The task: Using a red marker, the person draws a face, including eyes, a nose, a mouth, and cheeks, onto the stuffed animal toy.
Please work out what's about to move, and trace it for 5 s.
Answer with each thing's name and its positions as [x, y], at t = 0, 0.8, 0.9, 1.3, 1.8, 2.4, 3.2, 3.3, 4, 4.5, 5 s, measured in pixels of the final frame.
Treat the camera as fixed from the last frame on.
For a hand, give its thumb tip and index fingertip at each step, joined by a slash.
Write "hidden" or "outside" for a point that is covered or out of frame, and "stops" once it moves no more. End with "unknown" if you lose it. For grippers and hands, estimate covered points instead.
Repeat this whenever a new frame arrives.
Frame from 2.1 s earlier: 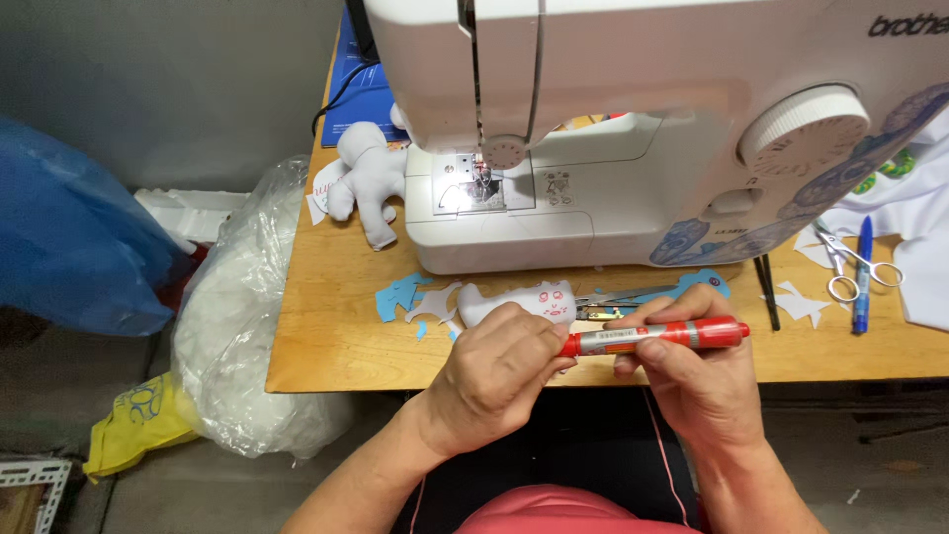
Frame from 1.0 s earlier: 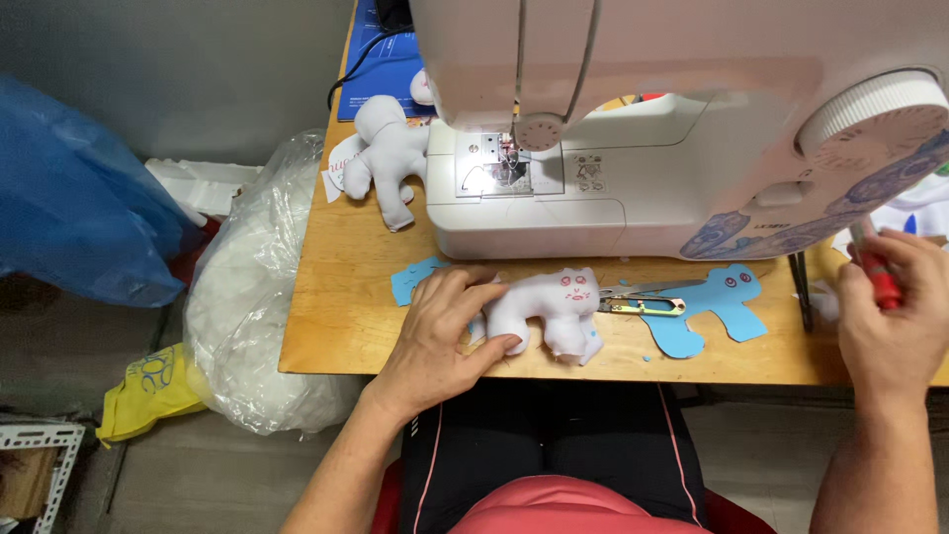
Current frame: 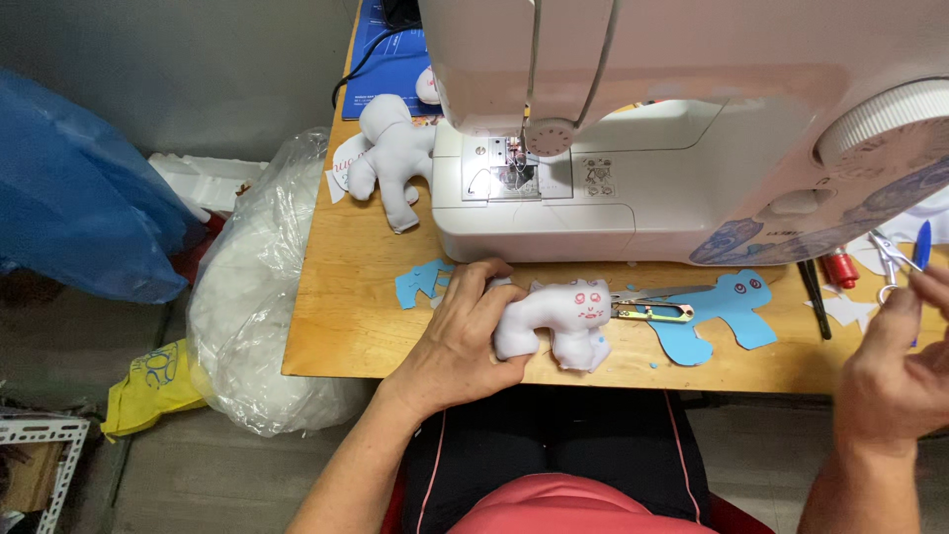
white stuffed animal with red drawn face: [550, 316] [546, 279] [550, 279] [549, 260] [538, 263] [565, 319] [545, 300] [549, 303] [542, 298] [530, 311] [536, 300]
left hand: [526, 350]/[524, 304] [541, 343]/[492, 277] [542, 342]/[493, 277] [544, 327]/[493, 272] [546, 345]/[467, 257] [584, 350]/[580, 289] [548, 301]/[531, 291] [554, 317]/[544, 286] [489, 293]/[522, 240] [536, 312]/[551, 263] [545, 309]/[519, 266]

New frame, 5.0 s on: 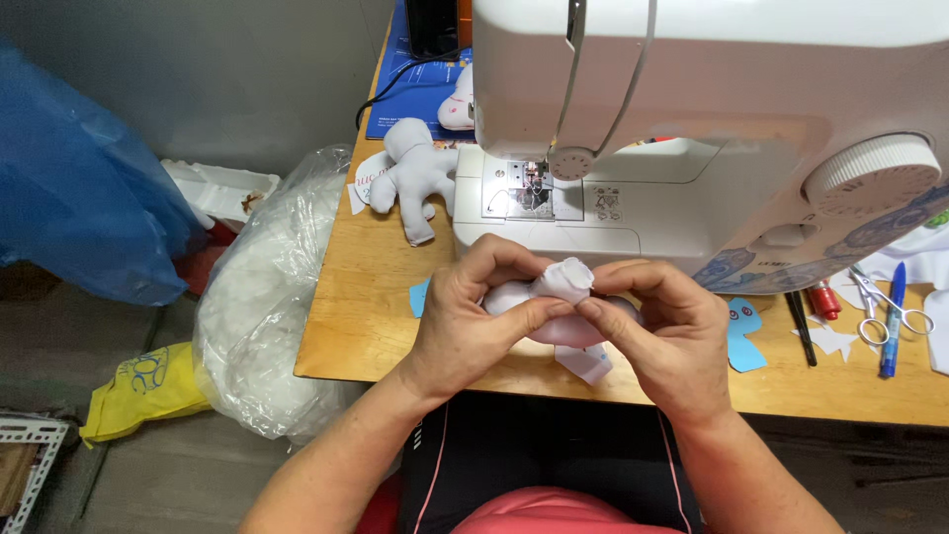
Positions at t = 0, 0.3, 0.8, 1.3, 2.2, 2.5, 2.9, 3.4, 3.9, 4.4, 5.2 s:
white stuffed animal with red drawn face: [556, 307] [578, 313] [576, 324] [573, 344] [564, 362] [567, 377] [584, 378] [592, 364] [586, 367] [571, 357] [557, 326]
left hand: [565, 315]/[543, 275] [576, 312]/[573, 294] [566, 312]/[585, 301] [559, 334]/[549, 317] [567, 328]/[567, 339] [569, 356]/[547, 364] [573, 352]/[544, 367] [562, 345]/[566, 301] [566, 351]/[590, 330] [558, 319]/[556, 275] [553, 298]/[556, 282]
right hand: [584, 314]/[598, 289] [594, 312]/[612, 284] [597, 323]/[623, 301] [590, 333]/[609, 318] [585, 339]/[587, 347] [591, 361]/[594, 364] [593, 358]/[622, 374] [614, 348]/[643, 322] [607, 354]/[618, 346] [581, 327]/[597, 336] [566, 299]/[565, 299]

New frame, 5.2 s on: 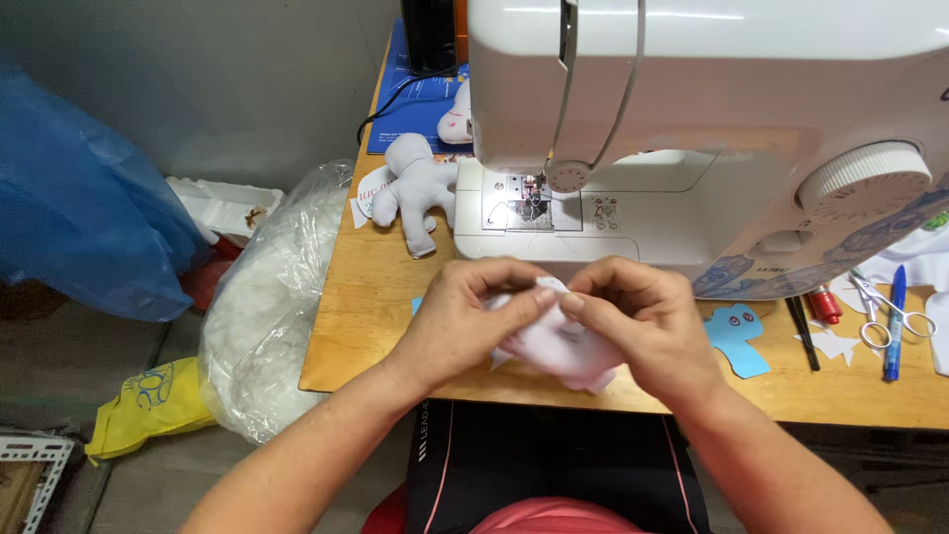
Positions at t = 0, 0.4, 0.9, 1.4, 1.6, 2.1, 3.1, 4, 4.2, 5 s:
white stuffed animal with red drawn face: [559, 335] [497, 295] [489, 269] [489, 229] [488, 221] [484, 214] [478, 185] [473, 182] [474, 183] [476, 197]
left hand: [554, 308]/[557, 292] [511, 237]/[513, 235] [521, 220]/[513, 223] [498, 259]/[512, 224] [497, 233]/[511, 209] [500, 223]/[496, 230] [504, 246]/[511, 218] [494, 226]/[493, 226] [484, 236]/[496, 222] [468, 245]/[481, 228]
right hand: [566, 308]/[566, 309] [518, 269]/[515, 250] [523, 241]/[516, 237] [539, 232]/[518, 224] [537, 222]/[520, 221] [528, 225]/[522, 218] [570, 223]/[578, 230] [595, 230]/[591, 227] [584, 214]/[593, 210] [550, 239]/[506, 197]

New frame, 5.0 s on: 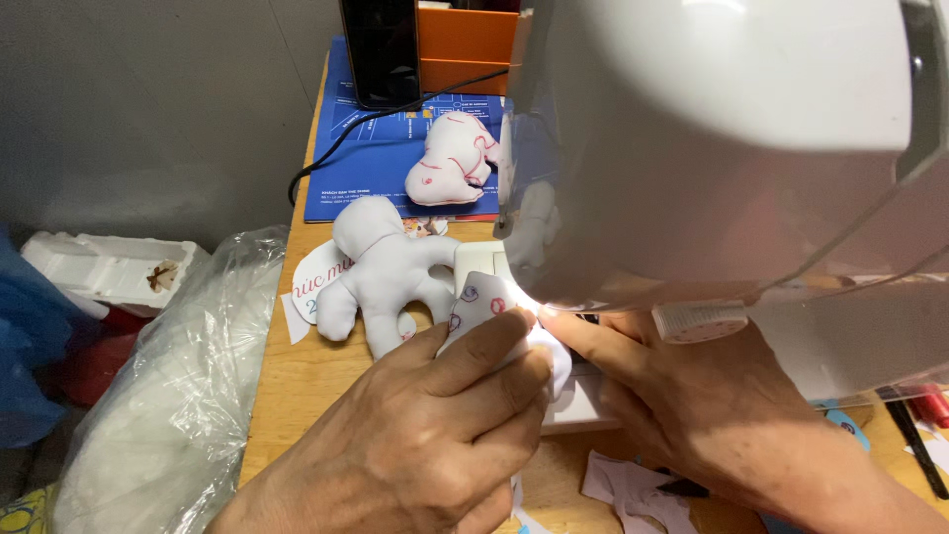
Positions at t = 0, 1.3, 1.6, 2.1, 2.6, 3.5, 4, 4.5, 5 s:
white stuffed animal with red drawn face: [497, 326] [487, 329] [489, 327] [492, 326] [502, 329] [544, 379] stops
left hand: [505, 443]/[526, 407] [494, 442]/[525, 397] [501, 443]/[525, 399] [509, 439]/[526, 400] [510, 451]/[540, 407] [544, 404]/[585, 379] [556, 407]/[598, 365] [571, 397]/[589, 368] [546, 405]/[582, 376]
right hand: [610, 375]/[541, 318] [630, 344]/[620, 332] [610, 352]/[589, 354] [653, 382]/[601, 346] [644, 371]/[595, 295] [647, 379]/[600, 342] [628, 390]/[597, 343] [628, 393]/[591, 330] [632, 376]/[602, 323]

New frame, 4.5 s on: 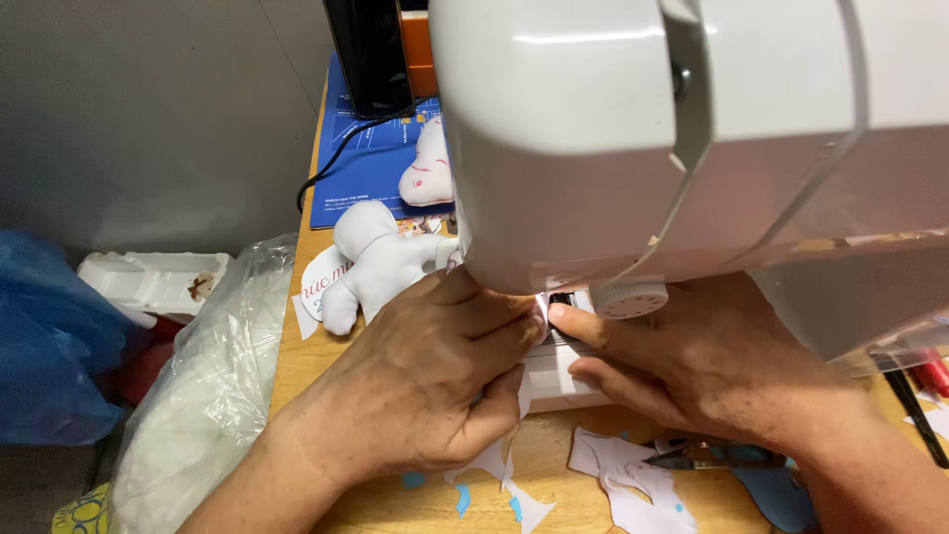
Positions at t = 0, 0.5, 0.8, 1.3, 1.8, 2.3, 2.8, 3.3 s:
white stuffed animal with red drawn face: [513, 356] [506, 357] [503, 365] [512, 359] [526, 339] [537, 322] [548, 308] [542, 310]
left hand: [518, 369]/[537, 344] [496, 377]/[531, 350] [492, 384]/[539, 329] [504, 368]/[536, 335] [514, 369]/[516, 358] [475, 358]/[515, 332] [503, 334]/[531, 351] [532, 367]/[544, 345]
right hand: [585, 366]/[549, 310] [588, 351]/[558, 304] [576, 353]/[533, 294] [568, 375]/[534, 292] [568, 353]/[530, 296] [574, 337]/[521, 288] [599, 339]/[583, 321] [619, 334]/[575, 312]

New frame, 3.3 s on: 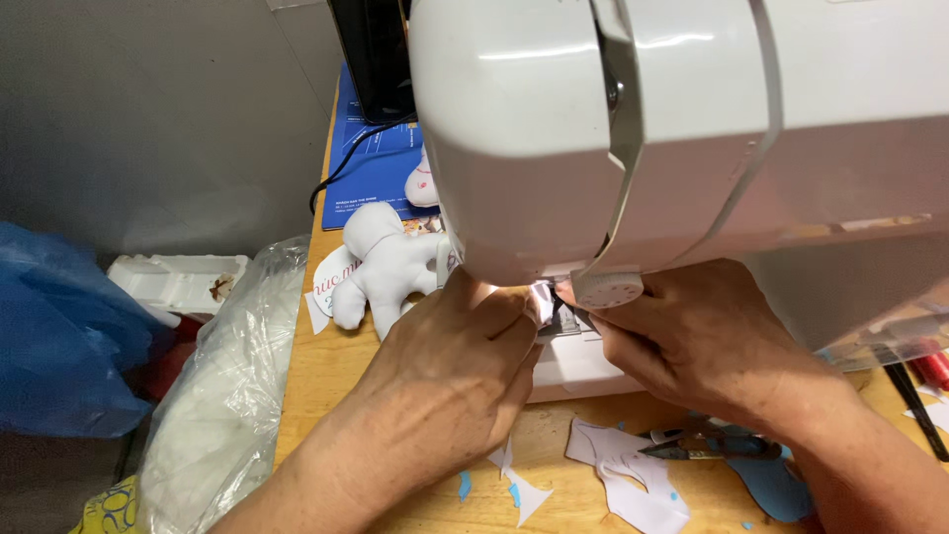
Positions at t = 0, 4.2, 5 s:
white stuffed animal with red drawn face: [535, 304] [518, 296] [452, 243]
left hand: [524, 357]/[535, 337] [490, 336]/[494, 339] [491, 337]/[518, 321]
right hand: [611, 327]/[568, 307] [801, 409]/[765, 351] [564, 358]/[528, 294]

